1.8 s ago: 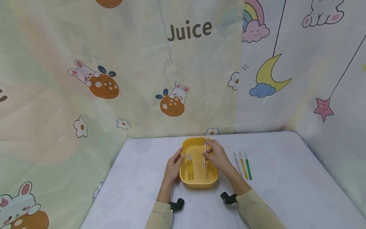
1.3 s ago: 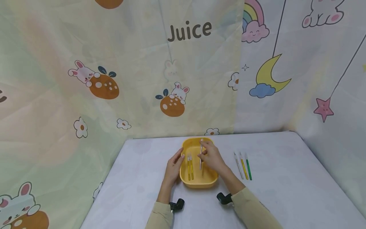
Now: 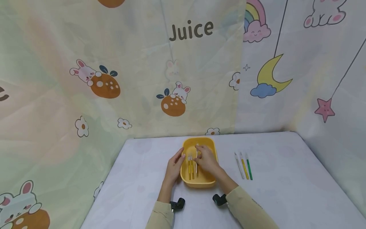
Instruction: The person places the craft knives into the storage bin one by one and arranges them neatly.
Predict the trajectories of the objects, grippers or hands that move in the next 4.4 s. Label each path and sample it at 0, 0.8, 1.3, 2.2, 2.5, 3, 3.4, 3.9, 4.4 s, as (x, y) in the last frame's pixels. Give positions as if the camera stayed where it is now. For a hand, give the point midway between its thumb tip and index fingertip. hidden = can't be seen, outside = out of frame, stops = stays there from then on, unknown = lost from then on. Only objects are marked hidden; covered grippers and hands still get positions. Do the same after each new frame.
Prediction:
right hand: (196, 153) (195, 160) (195, 161) (194, 162) (194, 162) (196, 153) (198, 150) (205, 148) (215, 146)

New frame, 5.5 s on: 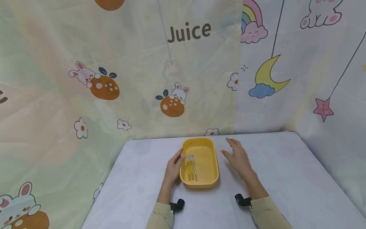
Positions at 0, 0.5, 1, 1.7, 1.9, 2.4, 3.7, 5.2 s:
right hand: (226, 145) (229, 145) (232, 145) (236, 145) (236, 146) (234, 151) (231, 156) (229, 160)

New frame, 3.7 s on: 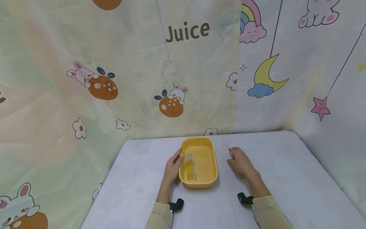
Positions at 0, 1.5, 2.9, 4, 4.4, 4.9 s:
silver craft knife: (236, 167) (234, 167) (231, 163) (227, 152) (227, 148) (222, 148)
right hand: (230, 156) (228, 160) (229, 153) (227, 146) (227, 144) (221, 145)

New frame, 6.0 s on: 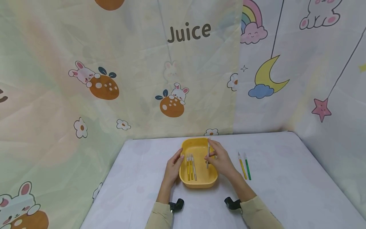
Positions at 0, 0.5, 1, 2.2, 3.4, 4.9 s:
silver craft knife: (209, 155) (204, 155) (201, 155) (196, 159) (195, 166) (195, 167)
right hand: (207, 149) (203, 150) (199, 151) (195, 153) (194, 162) (193, 157)

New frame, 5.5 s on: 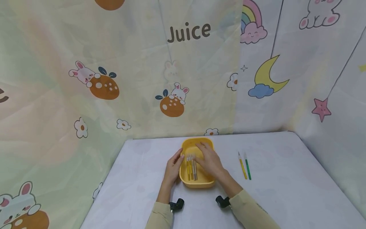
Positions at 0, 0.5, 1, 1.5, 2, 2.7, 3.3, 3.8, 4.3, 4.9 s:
right hand: (196, 151) (203, 150) (213, 145) (220, 143) (224, 142) (230, 142) (234, 144) (236, 148) (235, 152) (237, 157)

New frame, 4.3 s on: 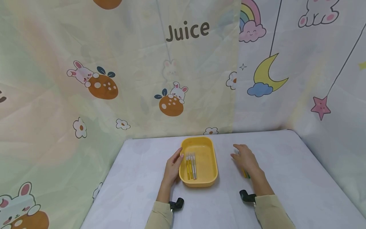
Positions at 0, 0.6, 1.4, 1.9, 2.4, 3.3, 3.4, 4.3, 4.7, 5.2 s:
yellow craft knife: (244, 172) (244, 172) (240, 167) (239, 167) (236, 165) (230, 160) (230, 158) (223, 154) (220, 150) (217, 150)
right hand: (235, 151) (237, 156) (236, 158) (235, 157) (233, 156) (230, 149) (230, 148) (223, 144) (220, 143) (218, 142)

